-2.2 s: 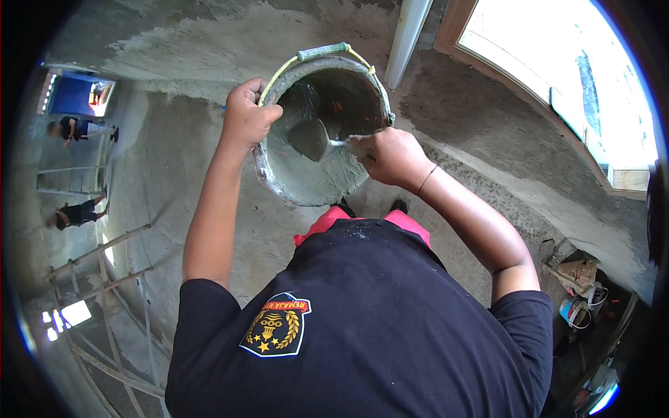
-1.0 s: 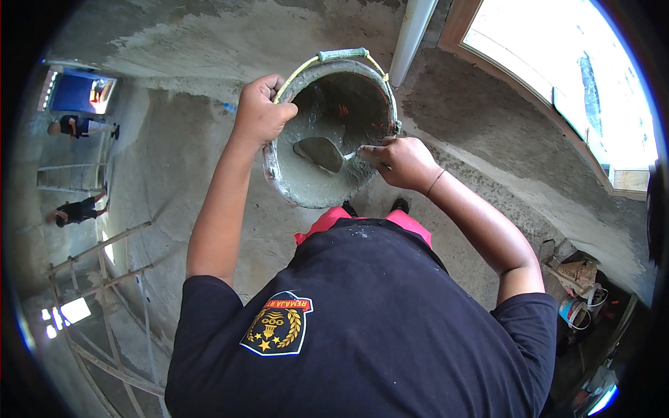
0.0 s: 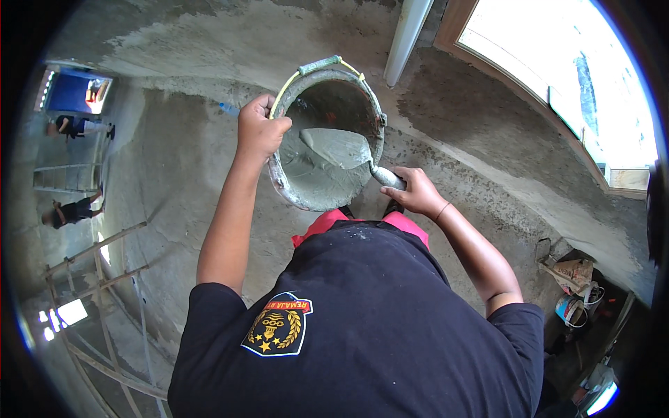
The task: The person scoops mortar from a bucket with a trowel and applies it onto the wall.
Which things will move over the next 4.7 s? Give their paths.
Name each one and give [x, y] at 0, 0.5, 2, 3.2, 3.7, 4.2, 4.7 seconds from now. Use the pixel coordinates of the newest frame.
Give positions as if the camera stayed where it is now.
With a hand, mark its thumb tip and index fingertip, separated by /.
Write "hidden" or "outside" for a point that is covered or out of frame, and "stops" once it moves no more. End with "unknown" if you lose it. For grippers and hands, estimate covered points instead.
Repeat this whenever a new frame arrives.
mortar bucket with yellow handle: [325, 139] [324, 141] [316, 152] [316, 152] [322, 164] [325, 165] [327, 167]
metal trowel: [350, 153] [360, 156] [374, 168] [402, 137] [406, 123] [407, 129] [401, 122]
left hand: [285, 120]/[279, 116] [288, 126]/[281, 124] [296, 151]/[289, 152] [309, 158]/[305, 160] [312, 172]/[308, 173] [316, 174]/[312, 176] [317, 174]/[313, 177]
right hand: [384, 190]/[386, 174] [392, 192]/[396, 177] [390, 199]/[404, 193] [411, 162]/[420, 162] [414, 135]/[422, 145] [411, 149]/[416, 161] [406, 140]/[411, 151]

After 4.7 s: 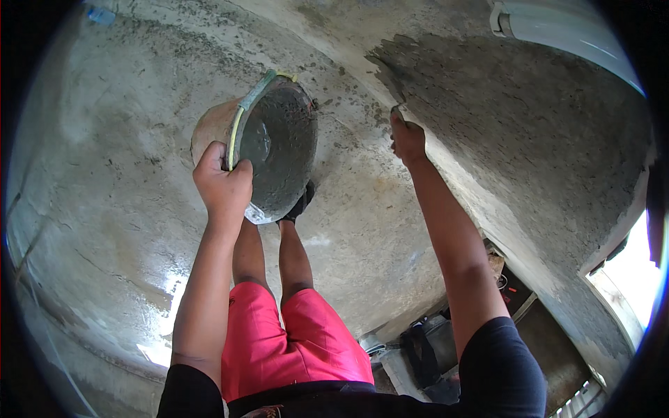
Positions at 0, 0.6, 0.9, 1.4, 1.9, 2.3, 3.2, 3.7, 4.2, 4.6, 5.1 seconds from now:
mortar bucket with yellow handle: [263, 146] [263, 150] [264, 150] [268, 152] [266, 151] [269, 153] stops
metal trowel: [393, 86] [394, 84] [398, 100] [401, 86] [392, 80] [393, 97] [389, 81] [396, 89] [401, 92] [409, 101] [406, 88]
left hand: [240, 160]/[232, 166] [239, 167]/[236, 167] [243, 167]/[238, 169] [244, 169]/[241, 170] [245, 167]/[240, 170] [246, 171]/[243, 170] [247, 168]/[243, 170] [250, 169]/[245, 171] stops
right hand: [392, 115]/[391, 131] [397, 101]/[400, 121] [400, 128]/[400, 148] [406, 111]/[410, 130] [396, 102]/[401, 119] [397, 119]/[400, 139] [387, 105]/[394, 120] [396, 115]/[405, 131] [402, 117]/[412, 135] [410, 127]/[416, 146] [412, 110]/[419, 129]

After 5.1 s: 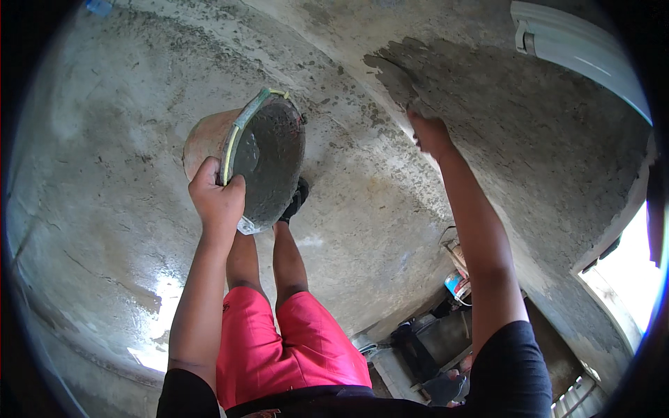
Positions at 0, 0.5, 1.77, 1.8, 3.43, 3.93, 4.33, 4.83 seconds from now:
mortar bucket with yellow handle: [253, 159] [257, 160] hidden hidden hidden outside outside [357, 317]
metal trowel: [400, 86] [401, 86] [234, 417] outside [314, 331] [360, 244] [372, 243] [391, 217]
right hand: [407, 110]/[413, 130] [408, 118]/[413, 141] [402, 372]/[434, 333] [410, 372]/[428, 337] [392, 354]/[401, 314] [403, 311]/[409, 277] [381, 327]/[396, 285] [393, 290]/[410, 267]

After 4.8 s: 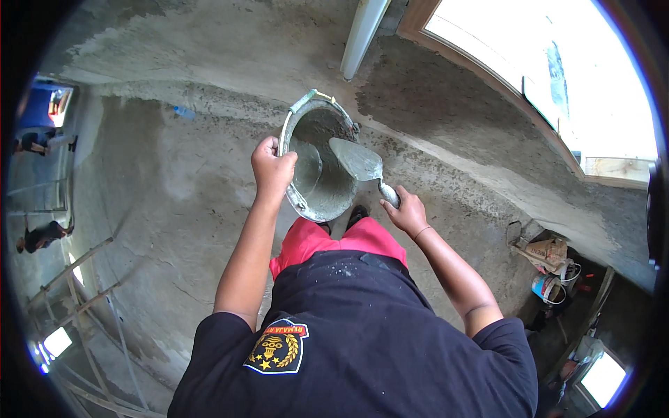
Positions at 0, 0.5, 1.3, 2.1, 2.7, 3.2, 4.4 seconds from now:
mortar bucket with yellow handle: [318, 158] [313, 160] [313, 169] [316, 174] [315, 179] stops
metal trowel: [365, 165] [371, 164] [389, 135] [398, 127] [390, 123] [392, 121] [391, 133]
left hand: [291, 154]/[284, 155] [303, 163]/[298, 164] [301, 176]/[298, 177] [302, 185]/[301, 183] [305, 188]/[303, 189] stops
right hand: [383, 203]/[393, 193] [388, 192]/[397, 184] [398, 156]/[405, 159] [402, 150]/[407, 158] [394, 142]/[402, 153] [402, 136]/[411, 144] [398, 146]/[408, 155]

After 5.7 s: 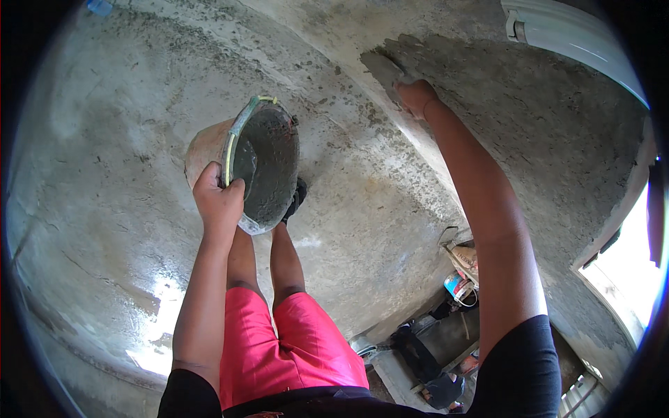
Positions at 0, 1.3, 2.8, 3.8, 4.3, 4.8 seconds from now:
mortar bucket with yellow handle: [251, 164] [243, 176] [485, 392] [411, 401] [410, 400] [401, 375]
metal trowel: [388, 73] [374, 91] [460, 285] [337, 306] [297, 334] [375, 230]
left hand: [235, 179]/[227, 185] [222, 192]/[214, 198] unknown
right hand: [391, 90]/[400, 101] [376, 126]/[382, 141] [475, 297]/[485, 285] [407, 308]/[422, 282] [385, 329]/[391, 299] [392, 300]/[405, 267]

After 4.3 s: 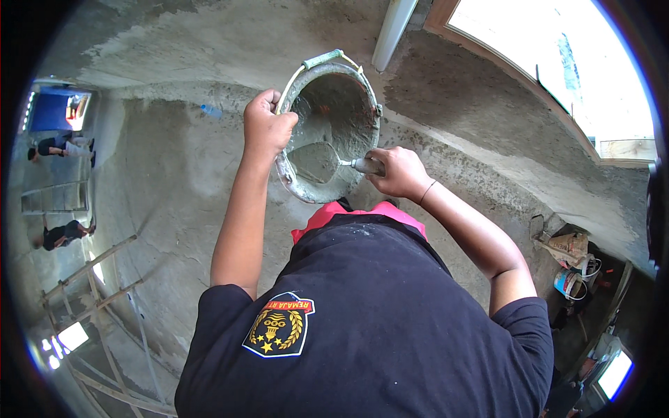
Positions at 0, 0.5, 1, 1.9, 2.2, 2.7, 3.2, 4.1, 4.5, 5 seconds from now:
mortar bucket with yellow handle: [327, 132] [321, 123] [316, 123] [314, 133] [317, 131] [324, 120] [323, 122] [319, 138] [319, 140] [322, 144]
metal trowel: [324, 162] [353, 134] [356, 134] [360, 144] [363, 148] [384, 131] [391, 127] [425, 90] [414, 91] [418, 100]
left hand: [291, 116]/[286, 111] [283, 113]/[282, 104] [283, 116]/[279, 109] [288, 123]/[283, 122] [292, 124]/[285, 124] [303, 116]/[297, 116] [310, 121]/[304, 121] [306, 141]/[302, 142] [306, 146]/[303, 147] [311, 149]/[307, 150]
right hand: [374, 176]/[373, 162] [383, 171]/[394, 161] [384, 171]/[395, 158] [382, 183]/[394, 170] [387, 185]/[399, 173] [406, 164]/[416, 155] [414, 154]/[423, 145] [436, 106]/[444, 119] [422, 108]/[434, 121] [428, 114]/[439, 128]

